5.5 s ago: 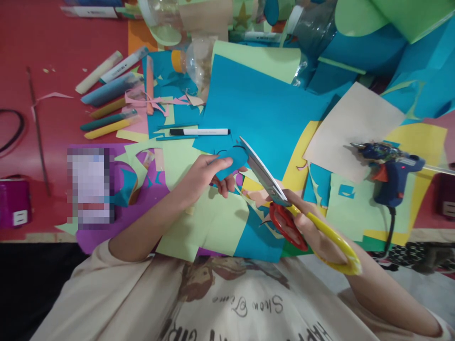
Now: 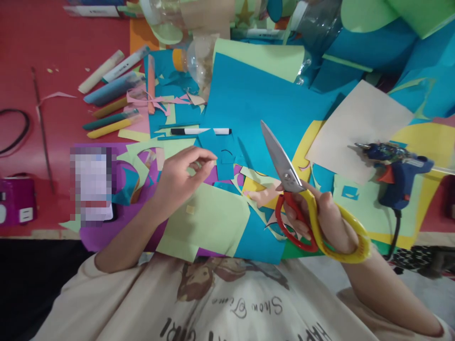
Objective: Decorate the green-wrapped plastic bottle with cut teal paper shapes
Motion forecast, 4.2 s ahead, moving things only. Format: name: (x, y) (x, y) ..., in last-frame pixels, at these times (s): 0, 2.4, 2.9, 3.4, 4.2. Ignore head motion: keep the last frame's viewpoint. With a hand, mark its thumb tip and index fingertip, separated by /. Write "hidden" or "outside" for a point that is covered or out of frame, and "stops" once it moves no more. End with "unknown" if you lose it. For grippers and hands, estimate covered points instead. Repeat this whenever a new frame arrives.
red and yellow handled scissors: (294, 185) hidden (275, 197) (270, 195) (271, 194)
left hand: (213, 162)/(216, 164) (249, 160)/(231, 166) (239, 170)/(231, 183) (243, 173)/(235, 184) (244, 174)/(237, 185)

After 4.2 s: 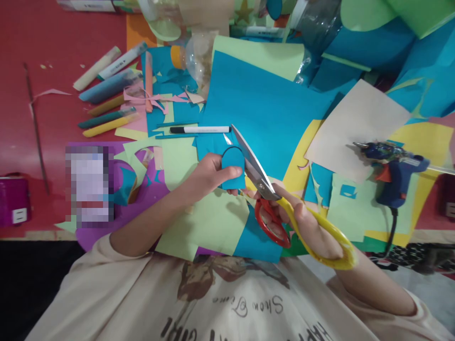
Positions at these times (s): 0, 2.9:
red and yellow handled scissors: (270, 193) (284, 197)
rounded teal paper cutout: (233, 167) (229, 158)
left hand: (244, 173)/(237, 184) (232, 161)/(225, 170)
right hand: (295, 203)/(254, 203) (305, 214)/(261, 200)

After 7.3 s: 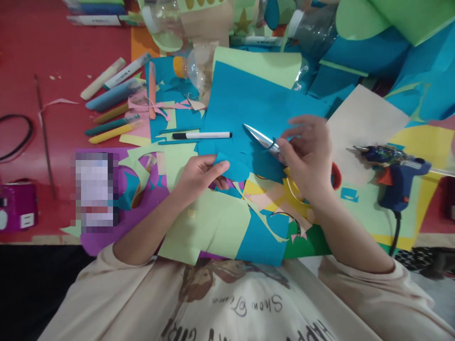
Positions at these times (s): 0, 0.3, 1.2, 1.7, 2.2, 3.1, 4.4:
rounded teal paper cutout: (208, 148) (208, 148) (209, 157) (209, 155) (233, 156) (230, 153) (229, 130)
rounded teal paper cutout: (233, 167) (237, 170) (255, 158) (253, 158) (250, 159) (253, 158) (255, 147)
left hand: (236, 164)/(227, 177) (242, 170)/(228, 184) (210, 168)/(213, 152) (212, 159)/(214, 151) (248, 162)/(244, 151) (231, 160)/(230, 138) (236, 160)/(237, 136)
right hand: (272, 143)/(274, 133) (246, 172)/(247, 159) (260, 157)/(261, 156) (262, 159)/(258, 161) (249, 167)/(244, 168) (262, 158)/(263, 163) (271, 160)/(257, 160)

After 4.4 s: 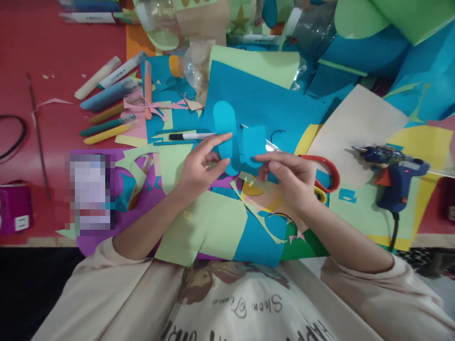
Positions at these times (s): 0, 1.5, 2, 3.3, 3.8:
rounded teal paper cutout: (225, 131) (241, 148) (242, 148) (241, 147) (240, 145)
rounded teal paper cutout: (252, 149) (244, 178) stops
left hand: (233, 161)/(234, 137) (240, 173)/(249, 159) (241, 178)/(253, 158) (240, 175)/(252, 157) (241, 174)/(250, 155)
right hand: (269, 162)/(254, 162) (246, 169)/(257, 181) (243, 170)/(257, 181) (244, 171)/(257, 183) (248, 167)/(252, 177)

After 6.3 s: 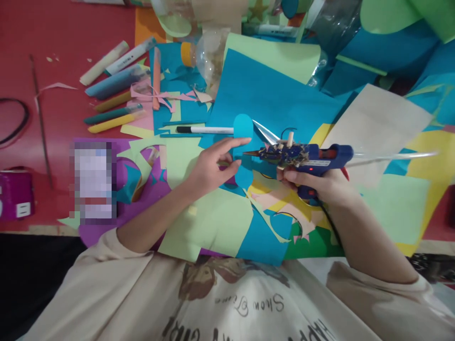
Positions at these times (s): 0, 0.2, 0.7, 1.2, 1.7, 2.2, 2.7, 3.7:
blue hot glue gun: (309, 159) (304, 163) (297, 168) (297, 168) (301, 167) (304, 165) (309, 164) (316, 158)
right hand: (280, 175)/(285, 181) (275, 176)/(287, 183) (270, 180)/(287, 188) (269, 179)/(272, 178) (271, 179)/(279, 181) (272, 178)/(289, 184) (276, 176)/(293, 185) (280, 169)/(299, 183)

